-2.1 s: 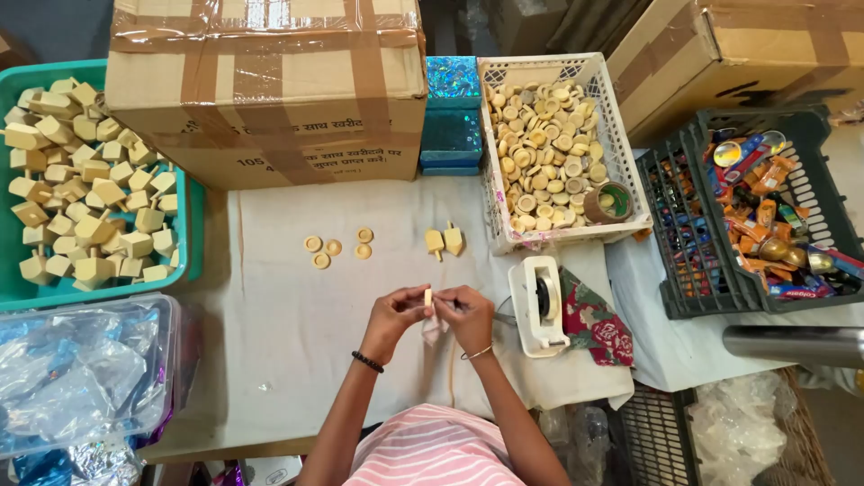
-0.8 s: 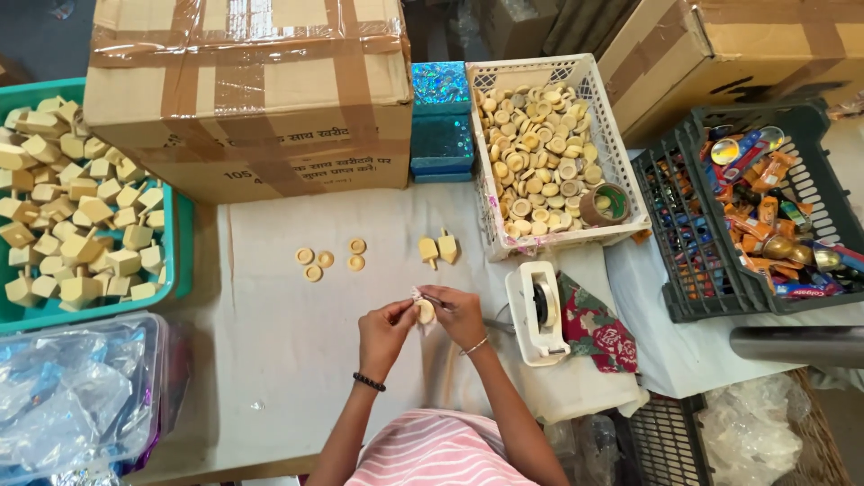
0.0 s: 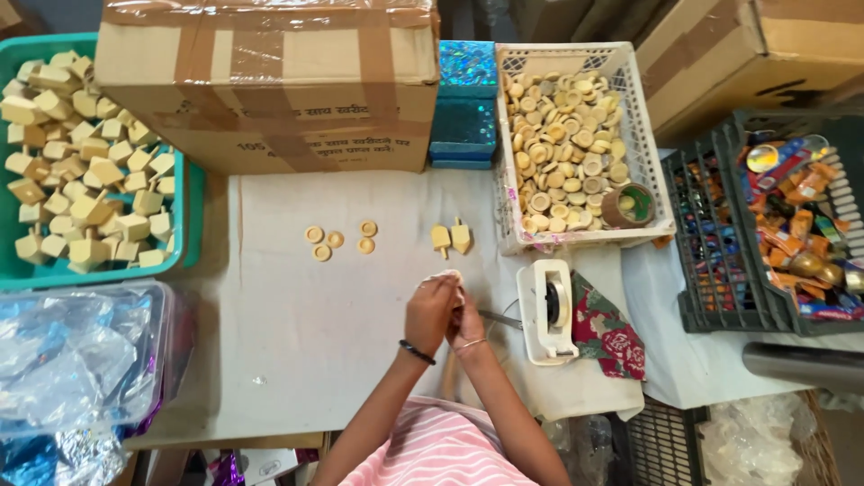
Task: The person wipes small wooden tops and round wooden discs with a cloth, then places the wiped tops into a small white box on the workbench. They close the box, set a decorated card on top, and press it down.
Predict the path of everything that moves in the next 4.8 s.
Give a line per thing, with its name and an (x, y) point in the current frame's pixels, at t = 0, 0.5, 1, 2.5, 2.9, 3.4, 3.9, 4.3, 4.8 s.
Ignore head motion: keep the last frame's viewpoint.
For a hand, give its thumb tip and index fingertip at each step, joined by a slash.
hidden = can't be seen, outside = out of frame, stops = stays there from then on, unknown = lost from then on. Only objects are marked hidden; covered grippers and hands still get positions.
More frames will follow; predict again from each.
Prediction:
pale pink wiping cloth: (450, 281) (469, 290) (470, 276) (432, 289) (430, 290) (432, 302) (478, 289) (474, 287) (450, 284)
round wooden disc: (366, 244) (366, 244) (371, 252) (424, 290) (424, 288) (428, 282) (469, 275) (458, 270) (458, 270)
round wooden disc: (367, 228) (367, 228) (367, 228) (367, 228) (367, 228) (367, 228) (367, 228) (383, 253) (401, 280)
left hand: (454, 290)/(456, 277) (381, 265)/(380, 251) (372, 266)/(365, 240) (422, 286)/(420, 276) (422, 290)/(420, 279) (418, 290)/(421, 276) (385, 287)/(388, 279) (362, 254)/(369, 225) (399, 285)/(402, 268)
right hand: (455, 284)/(452, 283) (469, 270)/(477, 269) (472, 273)/(481, 267) (433, 286)/(433, 274) (435, 287)/(435, 276) (438, 285)/(429, 283) (478, 278)/(487, 276) (477, 280)/(487, 278) (455, 279)/(461, 271)

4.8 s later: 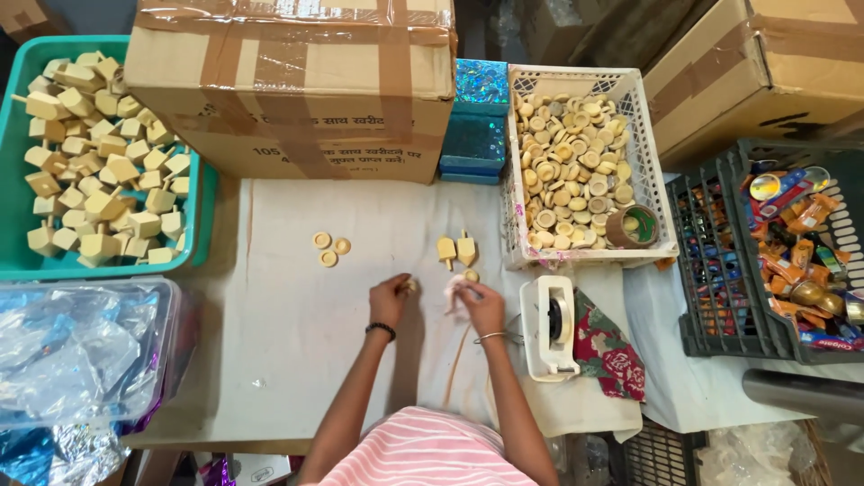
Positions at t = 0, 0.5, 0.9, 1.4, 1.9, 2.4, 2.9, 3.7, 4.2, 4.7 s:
pale pink wiping cloth: (455, 292) (431, 295) (431, 298) (444, 301) (439, 298) (439, 305) (469, 293) (431, 313) (443, 312) (444, 304)
round wooden disc: (409, 285) (426, 288) (427, 291) (438, 288) (434, 286) (434, 289) (467, 277) (459, 267) stops
left hand: (404, 290)/(408, 273) (415, 295)/(421, 275) (421, 293)/(425, 281) (435, 295)/(437, 282) (428, 295)/(429, 282) (430, 296)/(429, 287) (400, 306)/(406, 300) (376, 342)/(381, 338) (352, 317)/(357, 315) (346, 263)/(341, 245)
right hand: (461, 287)/(467, 279) (434, 286)/(432, 283) (437, 288)/(436, 282) (446, 287)/(446, 280) (444, 286)/(444, 284) (445, 290)/(442, 289) (478, 280)/(478, 287) (441, 297)/(444, 302) (447, 290)/(452, 297) (449, 283)/(456, 299)

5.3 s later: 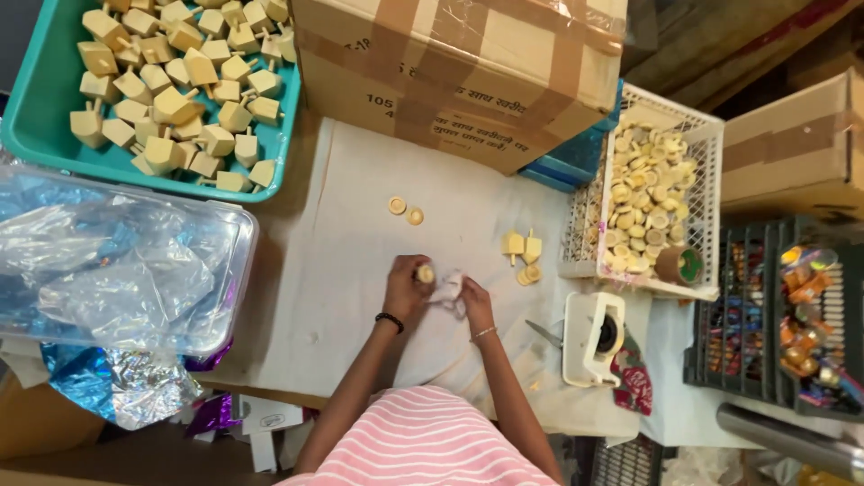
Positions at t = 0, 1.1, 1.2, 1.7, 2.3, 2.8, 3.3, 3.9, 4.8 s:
round wooden disc: (425, 273) (444, 268) (442, 270) (434, 263) (350, 181) stops
round wooden disc: (397, 205) (397, 205) (397, 205) (397, 205) (397, 205) (428, 241) (454, 261) (359, 219) (350, 203)
round wooden disc: (416, 216) (416, 216) (416, 216) (416, 216) (416, 216) (416, 216) (416, 216) (416, 216) (423, 242)
left hand: (418, 280)/(420, 258) (442, 273)/(439, 265) (438, 273)/(436, 267) (426, 271)/(423, 261) (380, 201)/(377, 177) (425, 243)/(425, 230) (451, 266)/(454, 253) (355, 218)/(350, 211) (422, 249)/(421, 239)
right hand: (463, 284)/(456, 278) (451, 272)/(449, 264) (451, 270)/(453, 263) (453, 271)/(450, 274) (466, 270)/(458, 273) (458, 268)/(457, 264) (465, 265)/(464, 258) (456, 282)/(448, 280) (447, 279)/(447, 277)

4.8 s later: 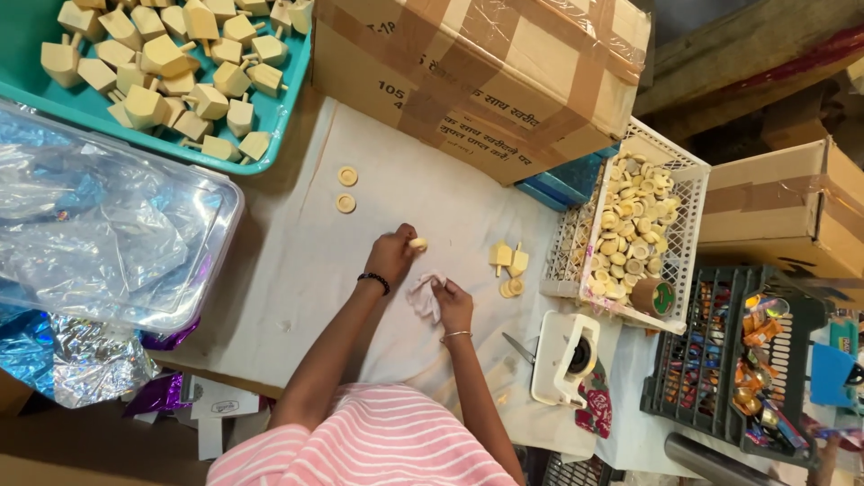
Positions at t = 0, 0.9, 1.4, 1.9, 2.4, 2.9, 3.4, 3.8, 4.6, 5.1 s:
pale pink wiping cloth: (424, 297) (441, 283) (422, 279) (410, 281) (399, 282) (409, 290) (410, 290) (409, 290) (404, 286) (399, 282)
round wooden disc: (417, 243) (448, 265) (386, 231) (339, 217) stops
left hand: (413, 249)/(413, 239) (444, 268)/(443, 256) (387, 236)/(388, 222) (445, 259)/(484, 248) (417, 250)/(437, 231) (399, 172)/(402, 161) (261, 69)/(245, 37) (254, 65)/(249, 56) (252, 83)/(233, 63) (255, 72)/(230, 54)
right hand: (433, 283)/(432, 281) (452, 271)/(451, 259) (439, 262)/(433, 255) (431, 270)/(425, 262) (414, 268)/(410, 273) (420, 273)/(416, 278) (423, 273)/(417, 278) (420, 274)/(414, 276) (413, 272)/(408, 272) (409, 268)/(405, 271)

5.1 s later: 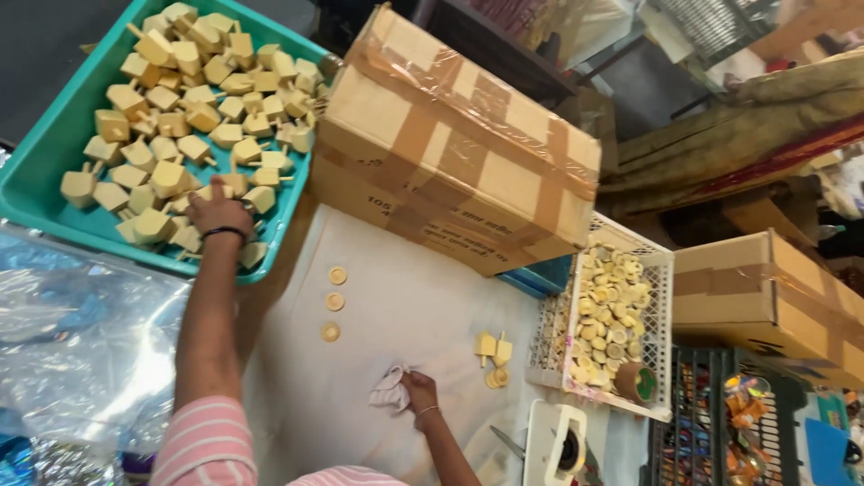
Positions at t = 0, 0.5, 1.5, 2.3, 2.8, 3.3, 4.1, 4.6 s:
pale pink wiping cloth: (390, 387) (383, 387) (433, 389) (458, 370) (462, 360) (454, 385) (441, 383) (441, 390)
small wooden spinning top: hidden (353, 313) (397, 350) (422, 359) (440, 366) hidden hidden hidden
small wooden spinning top: hidden (383, 315) (423, 361) stops
left hand: (252, 201)/(230, 186) (367, 337)/(372, 335) (395, 361)/(386, 371) (450, 398)/(453, 394) (428, 380)/(433, 388) (430, 395)/(435, 399) (426, 391)/(431, 404) (428, 396)/(434, 406)
right hand: (400, 372)/(396, 375) (391, 367)/(386, 374) (448, 382)/(443, 372) (475, 357)/(468, 348) (499, 352)/(492, 337) (456, 376)/(457, 360) (447, 376)/(447, 366) (462, 379)/(449, 359)

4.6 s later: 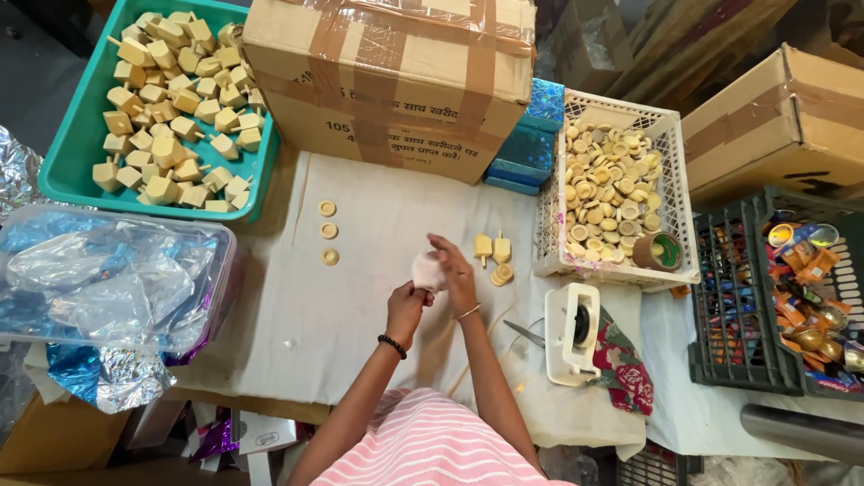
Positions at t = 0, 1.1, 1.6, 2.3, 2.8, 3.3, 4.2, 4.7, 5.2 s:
pale pink wiping cloth: (428, 271) (445, 281) (458, 293) (435, 279) hidden hidden (420, 300) (432, 280) (444, 278)
small wooden spinning top: hidden (431, 268) (451, 281) (454, 260) (375, 180) (358, 162) (342, 174) stops
small wooden spinning top: (437, 275) (437, 275) (437, 275) (437, 275) (437, 275) (437, 275) (402, 279) (429, 270) (435, 264)
left hand: (424, 285)/(432, 294) (431, 287)/(436, 286) (440, 298)/(443, 298) (427, 277)/(426, 280) (351, 190)/(358, 195) (343, 185)/(343, 192) (400, 262)/(393, 269) (424, 270)/(427, 273) (436, 276)/(439, 292)
right hand: (443, 256)/(432, 245) (441, 264)/(440, 254) (463, 261)/(454, 257) (441, 272)/(427, 267) (414, 297)/(414, 291) (408, 297)/(410, 289) (419, 290)/(417, 288) (436, 261)/(430, 254) (458, 250)/(441, 241)

